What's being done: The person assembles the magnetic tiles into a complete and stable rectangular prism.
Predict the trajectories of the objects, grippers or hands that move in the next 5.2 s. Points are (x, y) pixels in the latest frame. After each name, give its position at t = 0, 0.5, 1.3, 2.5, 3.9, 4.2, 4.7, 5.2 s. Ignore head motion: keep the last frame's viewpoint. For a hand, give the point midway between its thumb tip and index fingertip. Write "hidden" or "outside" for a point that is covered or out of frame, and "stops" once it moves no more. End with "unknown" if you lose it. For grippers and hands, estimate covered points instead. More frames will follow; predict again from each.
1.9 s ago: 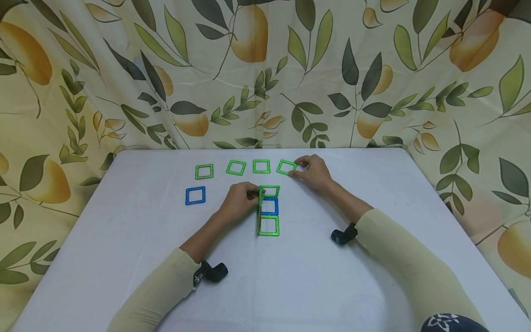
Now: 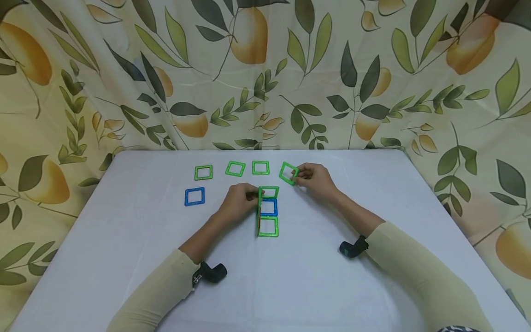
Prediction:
green square magnetic tile: (289, 173) (290, 177) (291, 188) (281, 202) (277, 202) stops
right hand: (304, 177) (303, 183) (301, 196) (291, 212) (287, 212) (287, 212) (286, 212) (295, 199)

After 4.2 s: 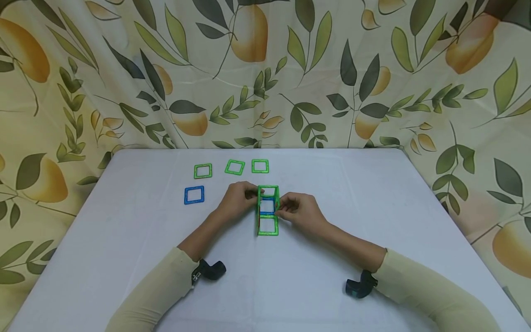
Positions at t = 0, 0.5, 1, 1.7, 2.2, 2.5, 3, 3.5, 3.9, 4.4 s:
magnetic tile box structure: (267, 210) (267, 210) (267, 210) (266, 204) (265, 200) stops
green square magnetic tile: (276, 201) (276, 201) (277, 201) (274, 194) (273, 191) stops
right hand: (286, 211) (286, 211) (295, 197) (289, 181) (285, 172) (281, 167) (277, 163) (276, 164) (279, 164) (283, 165)

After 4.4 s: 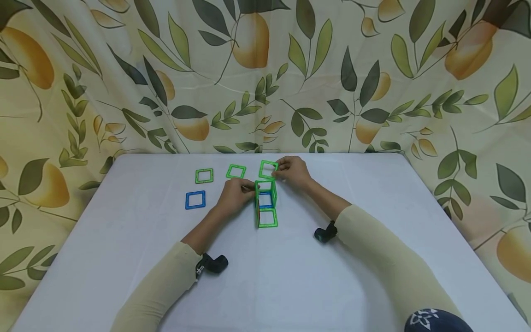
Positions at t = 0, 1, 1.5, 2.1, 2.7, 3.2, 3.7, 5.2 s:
green square magnetic tile: (268, 170) (276, 170) (283, 173) (284, 184) (284, 197) (286, 204) (282, 212) (276, 217)
right hand: (284, 170) (291, 172) (294, 178) (295, 190) (295, 204) (296, 213) (294, 221) (287, 223)

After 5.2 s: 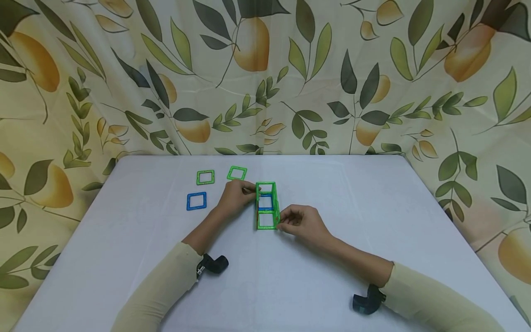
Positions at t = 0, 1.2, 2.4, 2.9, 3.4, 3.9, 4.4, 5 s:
green square magnetic tile: (275, 196) (275, 196) (280, 205) (282, 209) stops
green square magnetic tile: (276, 218) (276, 218) (268, 221) (263, 218) (263, 219) (263, 219) (262, 219) (261, 214)
blue square magnetic tile: (197, 201) (197, 201) (197, 201) (197, 201) (197, 201) (200, 204) (204, 203) (214, 198)
left hand: (269, 192) (269, 191) (247, 187) (231, 187) (220, 198) (218, 202) (221, 202) (230, 197)
right hand: (287, 225) (297, 205) (298, 200) (300, 207) (297, 197) stops

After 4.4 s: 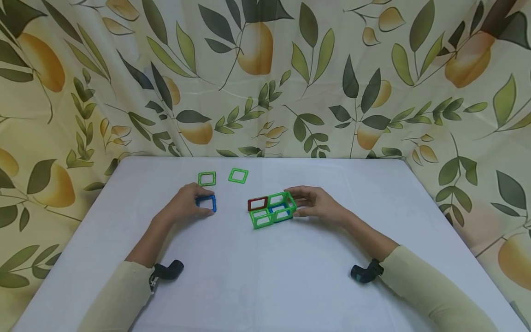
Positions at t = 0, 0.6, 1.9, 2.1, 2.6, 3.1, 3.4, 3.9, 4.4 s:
green square magnetic tile: (263, 220) (262, 216) (260, 210) stops
blue square magnetic tile: (206, 204) (216, 200) (236, 199) (238, 199) (241, 201) (245, 201) stops
left hand: (222, 203) (231, 199) (247, 196) (248, 197) (252, 197) (255, 198) (257, 199) (257, 204) (257, 204)

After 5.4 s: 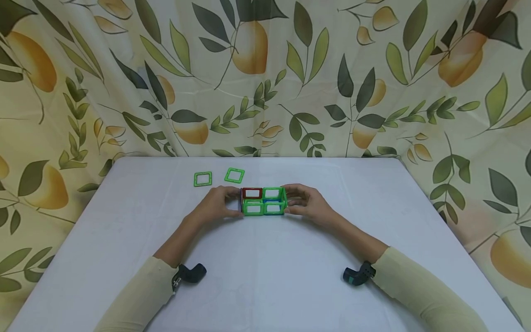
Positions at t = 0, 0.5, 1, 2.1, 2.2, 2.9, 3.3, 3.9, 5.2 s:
darker green square magnetic tile: (202, 179) (202, 179) (202, 179) (202, 179) (202, 179) (203, 179) (203, 181) (204, 181) (226, 182)
left hand: (252, 204) (246, 199) (238, 193) (215, 180) (214, 180) (213, 179) (214, 181) (214, 181) (237, 182)

